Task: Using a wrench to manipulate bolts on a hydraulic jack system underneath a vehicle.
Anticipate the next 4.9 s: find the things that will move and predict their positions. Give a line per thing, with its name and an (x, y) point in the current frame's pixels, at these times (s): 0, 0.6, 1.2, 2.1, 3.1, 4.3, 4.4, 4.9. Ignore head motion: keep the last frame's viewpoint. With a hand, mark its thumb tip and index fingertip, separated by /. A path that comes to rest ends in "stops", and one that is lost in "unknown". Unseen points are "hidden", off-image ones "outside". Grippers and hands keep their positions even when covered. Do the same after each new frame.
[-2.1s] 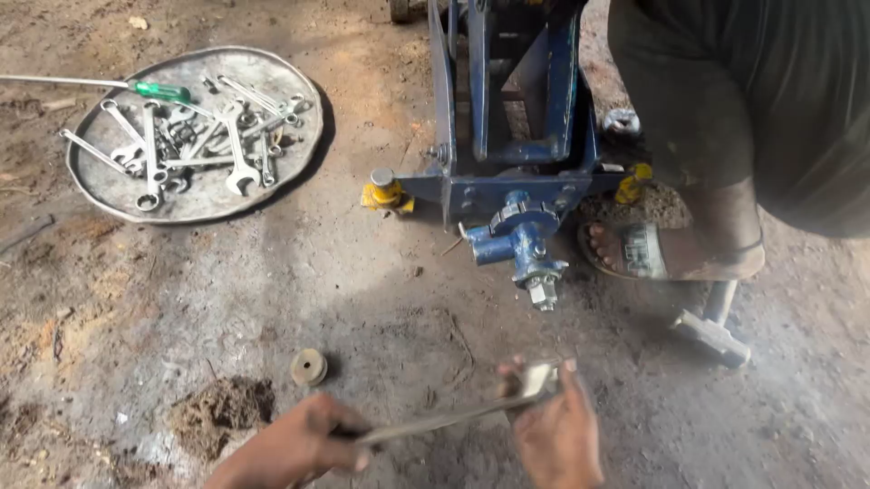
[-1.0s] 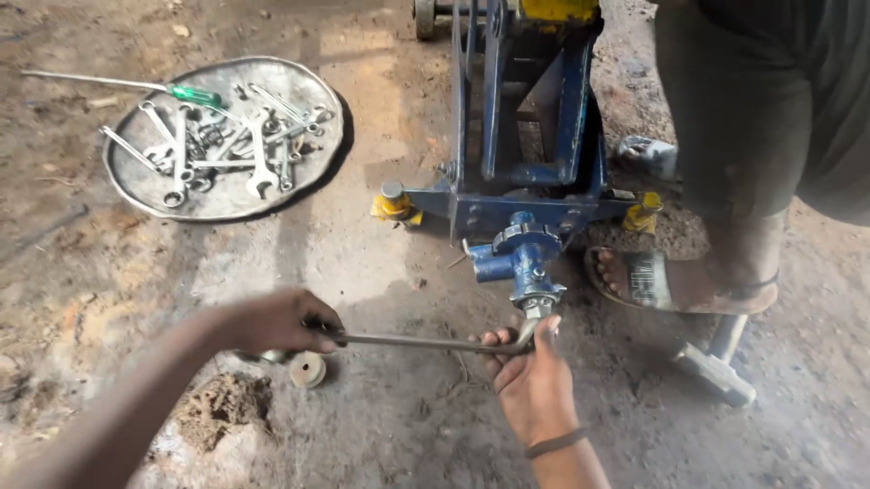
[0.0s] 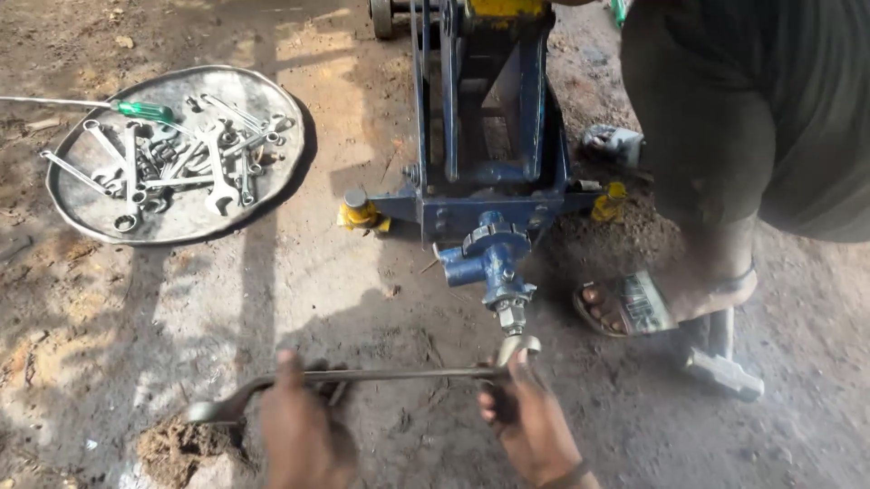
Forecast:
long offset ring wrench: (374, 375) (375, 364) (381, 367) (369, 406) (359, 376) (376, 409) (380, 403) (376, 378)
blue jack pump cylinder with hex nut: (498, 262) (498, 262) (494, 265) (498, 266) (497, 267) (490, 281) (504, 268) (510, 268)
left hand: (287, 361)/(312, 368) (420, 368)/(377, 383) (392, 380)/(362, 391) (377, 410)/(340, 422) (360, 389)/(314, 407) (388, 410)/(362, 409) (377, 418)/(346, 414) (372, 406)/(343, 409)
right hand: (522, 357)/(488, 367) (506, 308)/(498, 313) (479, 312)/(480, 316) (482, 337)/(485, 343) (485, 311)/(486, 312) (461, 331)/(474, 326) (484, 332)/(497, 332) (483, 309)/(490, 321)

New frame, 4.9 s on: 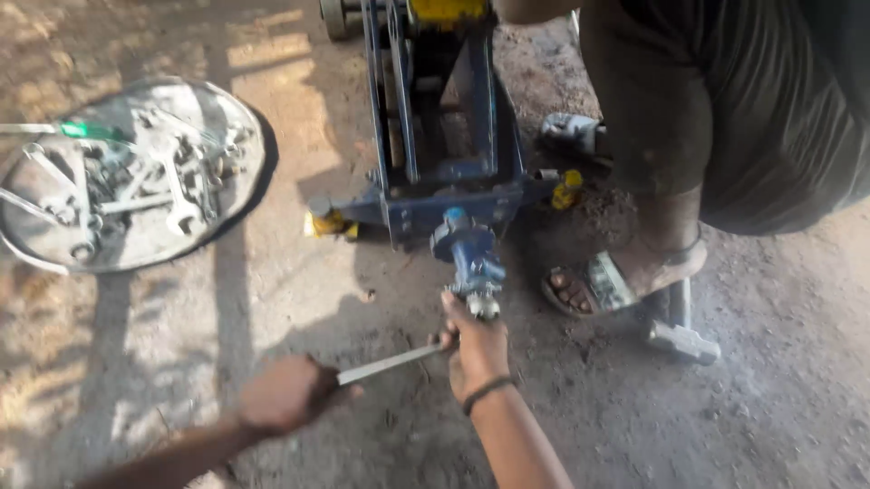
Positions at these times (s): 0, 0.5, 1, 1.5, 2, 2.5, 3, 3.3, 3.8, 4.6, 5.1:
long offset ring wrench: (351, 375) (335, 359) (368, 402) (365, 379) (342, 367) (335, 376) (361, 390) (334, 363) (357, 376) (330, 363) (349, 389)
blue jack pump cylinder with hex nut: (470, 255) (460, 250) (465, 253) (464, 258) (464, 252) (463, 250) (465, 250) (459, 252) (460, 252) (446, 249) (459, 251)
left hand: (350, 403)/(322, 409) (324, 388)/(311, 399) (360, 401)/(352, 405) (371, 390)/(343, 396) (349, 384)/(311, 397) (348, 394)/(303, 406) (365, 409)/(320, 428) (346, 381)/(293, 398) (362, 386)/(343, 380) (341, 390)/(310, 396) (359, 396)/(325, 409)
right hand: (447, 297)/(455, 308) (478, 288)/(462, 301) (461, 320)/(463, 322) (448, 303)/(452, 301) (465, 296)/(460, 301) (469, 297)/(466, 313) (457, 315)/(464, 316) (476, 299)/(471, 313) (439, 294)/(453, 286) (458, 293)/(452, 300) (462, 307)/(465, 308)

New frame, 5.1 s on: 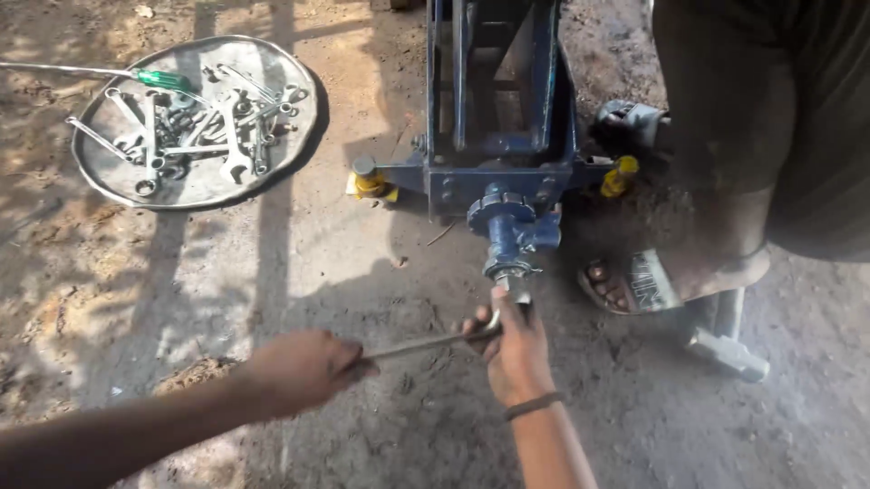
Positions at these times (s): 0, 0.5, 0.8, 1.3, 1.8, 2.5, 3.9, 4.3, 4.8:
long offset ring wrench: (375, 355) (390, 352) (365, 336) (400, 342) (383, 341) (381, 332) (395, 339) (365, 313) (380, 340)
left hand: (384, 362)/(350, 370) (401, 359)/(382, 358) (365, 338)/(338, 345) (393, 379)/(372, 371) (377, 362)/(360, 352) (377, 363)/(348, 360) (395, 365)/(369, 365) (352, 342)/(321, 328) (384, 362)/(344, 363)
right hand: (498, 291)/(501, 293) (486, 286)/(502, 280) (507, 281)/(499, 287) (501, 276)/(515, 271) (499, 286)/(506, 283) (507, 276)/(505, 284) (511, 281)/(510, 279) (535, 289)/(504, 294) (510, 282)/(505, 289)

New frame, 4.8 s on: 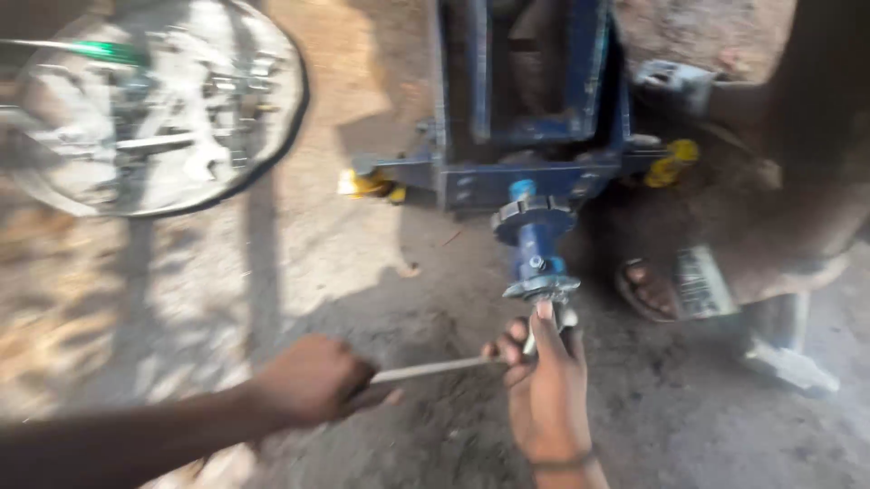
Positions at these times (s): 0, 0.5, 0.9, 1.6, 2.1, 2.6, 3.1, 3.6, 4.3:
long offset ring wrench: (389, 375) (376, 382) (395, 352) (406, 371) (420, 354) (418, 374) (377, 398) (403, 386) (395, 354)
blue jack pump cylinder with hex nut: (536, 247) (547, 251) (553, 242) (545, 246) (535, 230) (546, 251) (547, 256) (545, 256) (540, 242)
left hand: (395, 396)/(348, 394) (401, 408)/(337, 417) (404, 383)/(349, 368) (394, 390)/(360, 379) (388, 365)/(358, 376) (414, 397)/(397, 375) (356, 422)/(340, 410) (412, 384)/(395, 362) (390, 381)/(354, 379)
right hand: (544, 307)/(536, 311) (577, 312)/(546, 322) (569, 297)/(548, 303) (574, 309)/(537, 310) (568, 291)/(527, 287) (527, 310)/(558, 282) (567, 313)/(540, 310) (535, 324)/(573, 291) (535, 291)/(537, 289)

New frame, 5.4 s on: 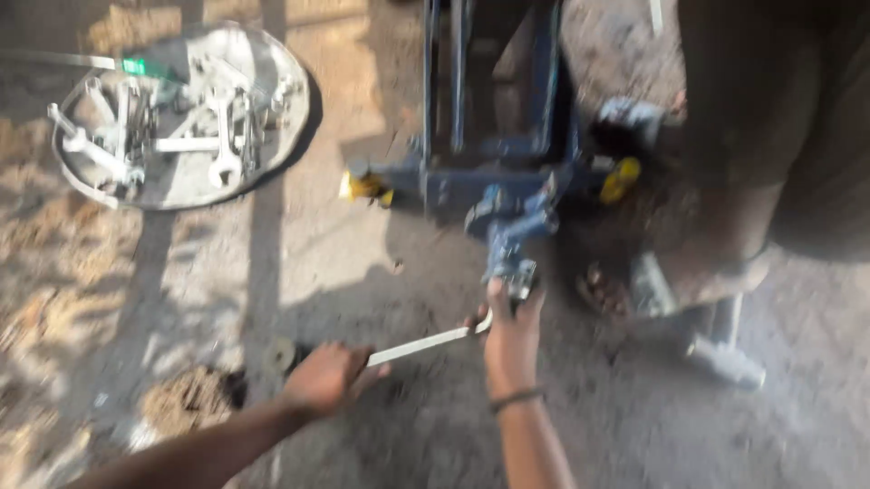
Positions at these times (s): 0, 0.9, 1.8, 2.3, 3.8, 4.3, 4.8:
long offset ring wrench: (387, 355) (374, 315) (391, 358) (364, 334) (389, 360) (355, 359) (317, 300)
blue jack pump cylinder with hex nut: (504, 240) (497, 245) (502, 238) (501, 239) (503, 240) (496, 234) (491, 228)
left hand: (386, 372)/(361, 375) (362, 330)/(320, 327) (373, 368)/(364, 371) (350, 342)/(325, 353) (375, 373)/(365, 361) (357, 371)/(332, 375) (262, 307)/(260, 324)
right hand: (493, 282)/(522, 271) (530, 290)/(508, 296) (501, 288)/(518, 287) (525, 285)/(504, 285) (499, 288)/(496, 285) (533, 284)/(503, 286) (526, 271)/(499, 276)

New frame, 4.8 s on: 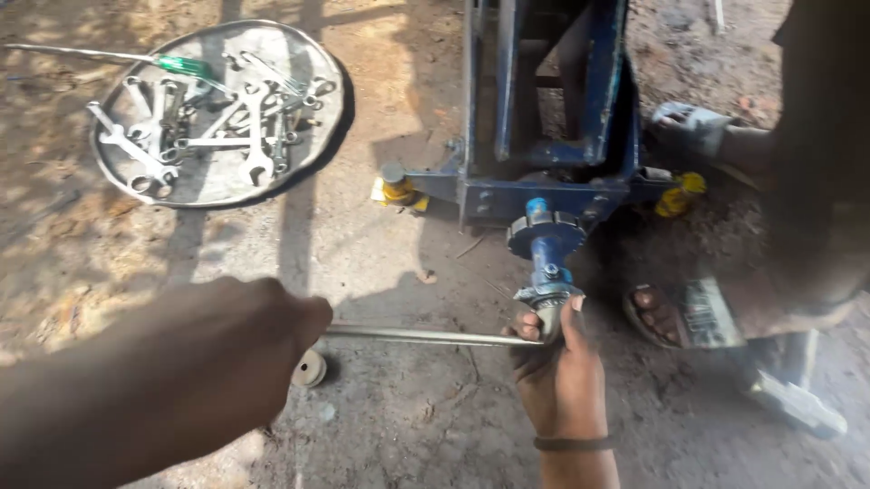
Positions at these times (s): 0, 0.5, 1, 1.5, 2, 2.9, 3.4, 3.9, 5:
long offset ring wrench: (347, 330) (359, 362) (361, 412) (401, 362) (429, 381) (429, 362) (410, 391) (405, 356) (432, 349)
left hand: (287, 347)/(284, 363) (319, 377)/(318, 367) (307, 429)/(308, 428) (392, 386)/(383, 369) (410, 395)/(408, 381) (418, 394)/(402, 372) (427, 426)/(374, 425) (412, 370)/(386, 351) (423, 359)/(395, 362)
right hand: (580, 301)/(547, 304) (539, 311)/(554, 304) (545, 327)/(544, 326) (553, 314)/(545, 306) (540, 327)/(544, 319) (532, 309)/(551, 302) (578, 329)/(539, 328) (546, 319)/(531, 315) (573, 316)/(552, 319)

